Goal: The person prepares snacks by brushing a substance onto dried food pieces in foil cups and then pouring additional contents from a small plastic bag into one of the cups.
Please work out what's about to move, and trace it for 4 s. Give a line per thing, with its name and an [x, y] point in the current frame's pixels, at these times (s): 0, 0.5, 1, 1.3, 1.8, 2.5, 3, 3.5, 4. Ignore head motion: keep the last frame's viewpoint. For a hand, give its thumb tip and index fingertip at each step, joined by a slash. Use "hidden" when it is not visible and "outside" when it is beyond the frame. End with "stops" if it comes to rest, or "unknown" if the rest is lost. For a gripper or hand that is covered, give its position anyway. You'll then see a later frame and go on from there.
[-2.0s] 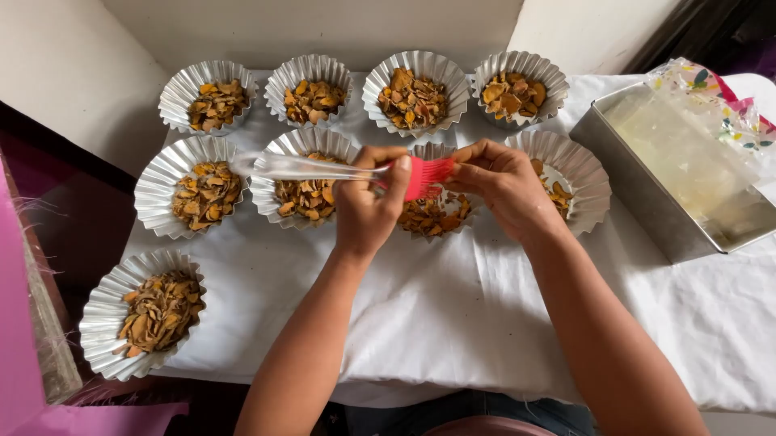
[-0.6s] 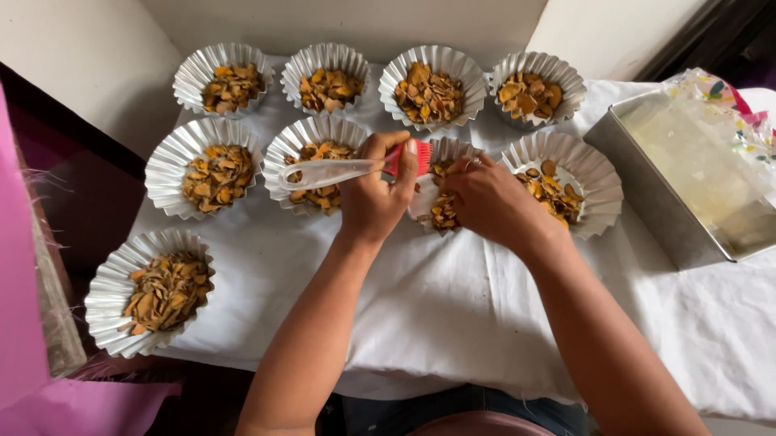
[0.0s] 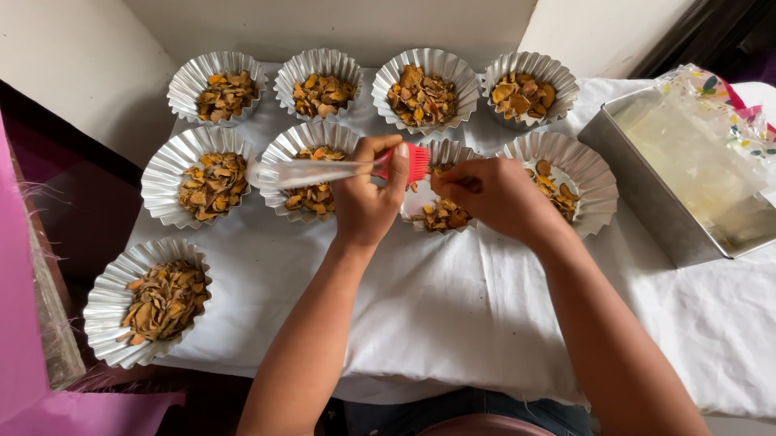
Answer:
red silicone brush with clear handle: [346, 170] [366, 183] [350, 167] [354, 168] [353, 168] [355, 168] [349, 167] [345, 166] [337, 166]
dried orange-brown slice: [436, 177] [462, 175] [508, 150] [524, 167] hidden hidden hidden hidden hidden
left hand: [406, 148]/[402, 143] [425, 161]/[423, 153] [407, 149]/[406, 147] [408, 156]/[406, 147] [406, 149]/[403, 143] [421, 157]/[419, 151] [407, 154]/[405, 146] [404, 147]/[399, 140] [397, 143]/[395, 137]
right hand: [445, 190]/[441, 183] [466, 179]/[461, 177] [514, 157]/[510, 153] [527, 170]/[544, 178] [447, 209]/[450, 208] [476, 160]/[475, 156] [554, 154]/[553, 173] [439, 212]/[444, 200] [452, 184]/[451, 170]

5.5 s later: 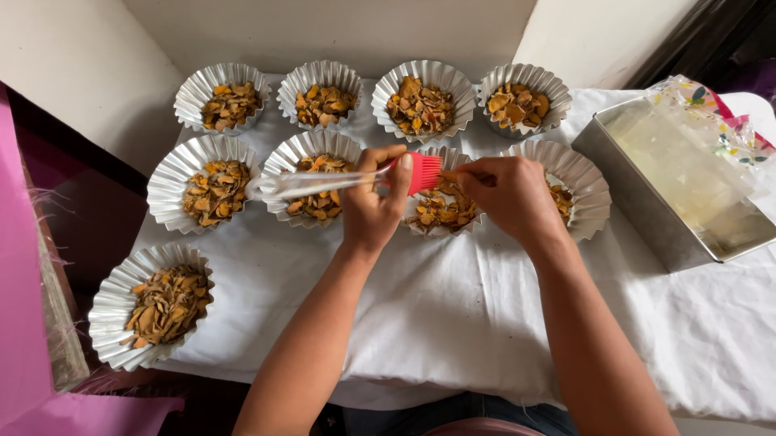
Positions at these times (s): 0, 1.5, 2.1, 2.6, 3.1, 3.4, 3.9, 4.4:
red silicone brush with clear handle: [354, 179] [346, 171] [341, 172] [409, 182] [402, 182] [399, 177] [424, 193] [335, 163]
left hand: [409, 161]/[407, 154] [404, 154]/[400, 147] [401, 155]/[401, 151] [454, 206]/[455, 201] [443, 189]/[441, 181] [432, 191]/[432, 187] [466, 206]/[463, 197] [385, 139]/[381, 128]
right hand: [463, 178]/[459, 178] [452, 204]/[451, 188] [454, 181]/[458, 173] [551, 171]/[556, 167] [514, 177]/[527, 165] [511, 177]/[517, 167] [498, 181]/[504, 167] [444, 188]/[438, 171]

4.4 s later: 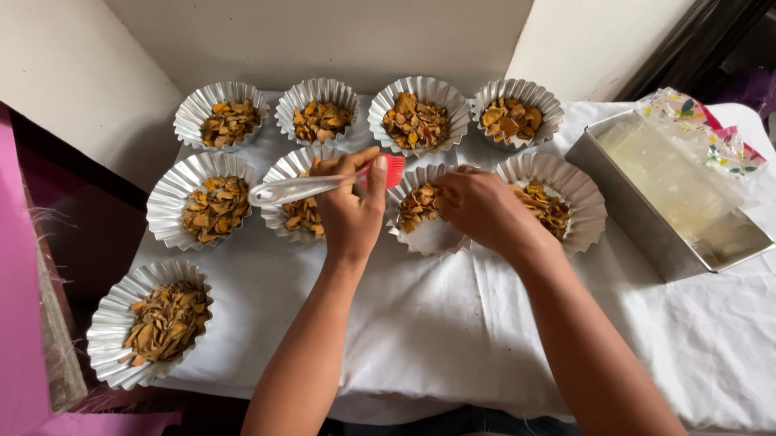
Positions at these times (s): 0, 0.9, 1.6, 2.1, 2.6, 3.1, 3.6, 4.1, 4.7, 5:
red silicone brush with clear handle: [332, 182] [361, 193] [344, 190] [330, 194] [351, 188] [349, 189] [355, 210] [361, 193] [359, 195] [337, 204]
left hand: [381, 158]/[376, 147] [410, 181]/[406, 172] [392, 168]/[388, 161] [391, 172]/[390, 165] [400, 176]/[396, 166] [397, 172]/[393, 166] [411, 187]/[412, 176] [405, 182]/[402, 173] [405, 177]/[403, 171] [397, 178]/[398, 168]
right hand: [439, 204]/[433, 187] [460, 186]/[461, 178] [434, 211]/[443, 210] [447, 191]/[445, 189] [535, 196]/[535, 207] [442, 213]/[438, 210] [449, 202]/[449, 204] [539, 200]/[554, 216] [429, 223]/[440, 228] [449, 198]/[443, 191]

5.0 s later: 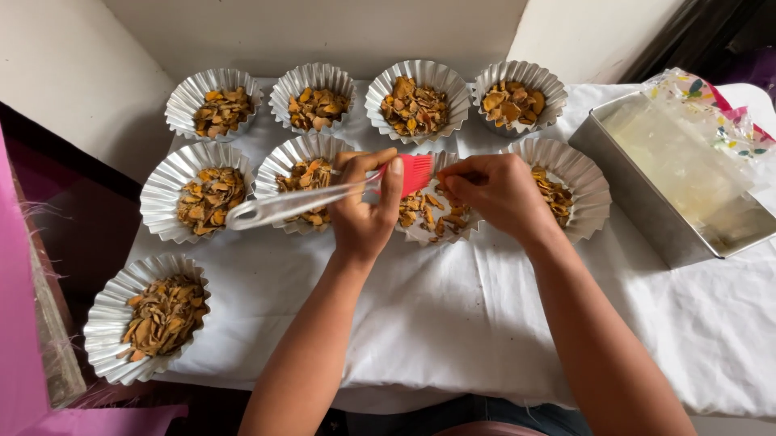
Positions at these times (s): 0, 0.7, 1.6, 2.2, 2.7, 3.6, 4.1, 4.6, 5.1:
red silicone brush with clear handle: [335, 193] [359, 185] [338, 181] [334, 189] [349, 182] [335, 179] [327, 178] [337, 177] [342, 172]
dried orange-brown slice: [443, 180] [517, 177] hidden hidden hidden hidden hidden hidden hidden
dried orange-brown slice: hidden hidden hidden hidden hidden [435, 189] [447, 178] hidden hidden
right hand: [450, 185]/[444, 177] [521, 183]/[538, 201] [452, 186]/[449, 170] [459, 186]/[459, 177] [547, 185]/[542, 172] [443, 198]/[436, 182] [454, 181]/[451, 170] [552, 184]/[544, 184] [465, 193]/[466, 193]

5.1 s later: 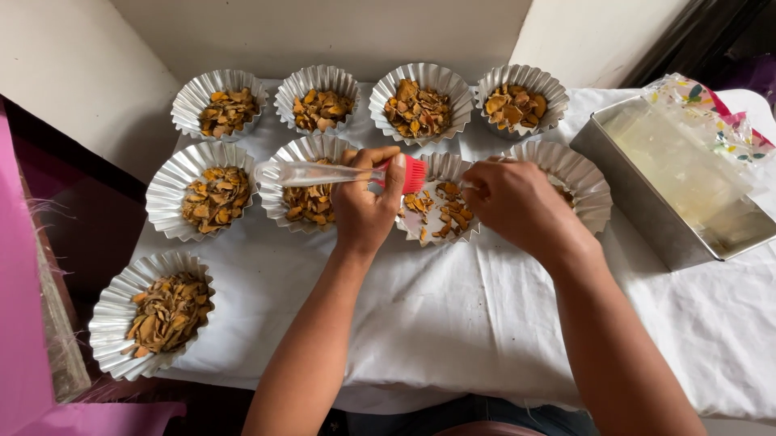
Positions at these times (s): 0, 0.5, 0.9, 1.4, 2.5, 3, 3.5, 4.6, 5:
red silicone brush with clear handle: [346, 173] [402, 186] [398, 183] [367, 171] [341, 167] [338, 166] [417, 192] [340, 175] [335, 170]
dried orange-brown slice: hidden hidden hidden hidden [439, 193] [454, 175] hidden hidden hidden
left hand: [400, 159]/[397, 154] [439, 190]/[437, 183] [439, 186]/[434, 177] [419, 170]/[416, 164] [394, 150]/[391, 145] [398, 157]/[398, 150] [460, 200]/[458, 185] [393, 150]/[389, 138] [393, 151]/[394, 145]
right hand: [467, 195]/[467, 195] [480, 185]/[468, 180] [481, 184]/[470, 182] [466, 181]/[463, 178] [442, 189]/[440, 179] [459, 174]/[457, 170] [563, 180]/[556, 171] [419, 206]/[419, 196] [439, 185]/[437, 174]

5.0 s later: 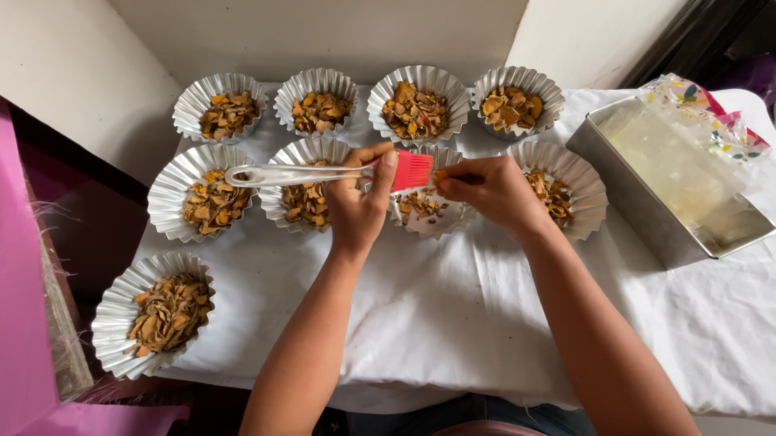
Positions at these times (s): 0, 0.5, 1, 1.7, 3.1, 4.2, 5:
red silicone brush with clear handle: [333, 173] [343, 174] [386, 173] [358, 169] [349, 174] [323, 167] [399, 187]
dried orange-brown slice: [440, 177] [487, 165] hidden hidden hidden hidden hidden
left hand: [390, 154]/[392, 148] [398, 158]/[398, 153] [432, 186]/[430, 183] [395, 163]/[397, 163] [391, 153]/[387, 149] [374, 148]/[377, 151] [453, 194]/[448, 181]
right hand: [437, 187]/[435, 176] [487, 176]/[486, 162] [519, 174]/[517, 166] [476, 188]/[485, 196] [428, 196]/[433, 199] [449, 187]/[448, 178] [499, 170]/[502, 163]

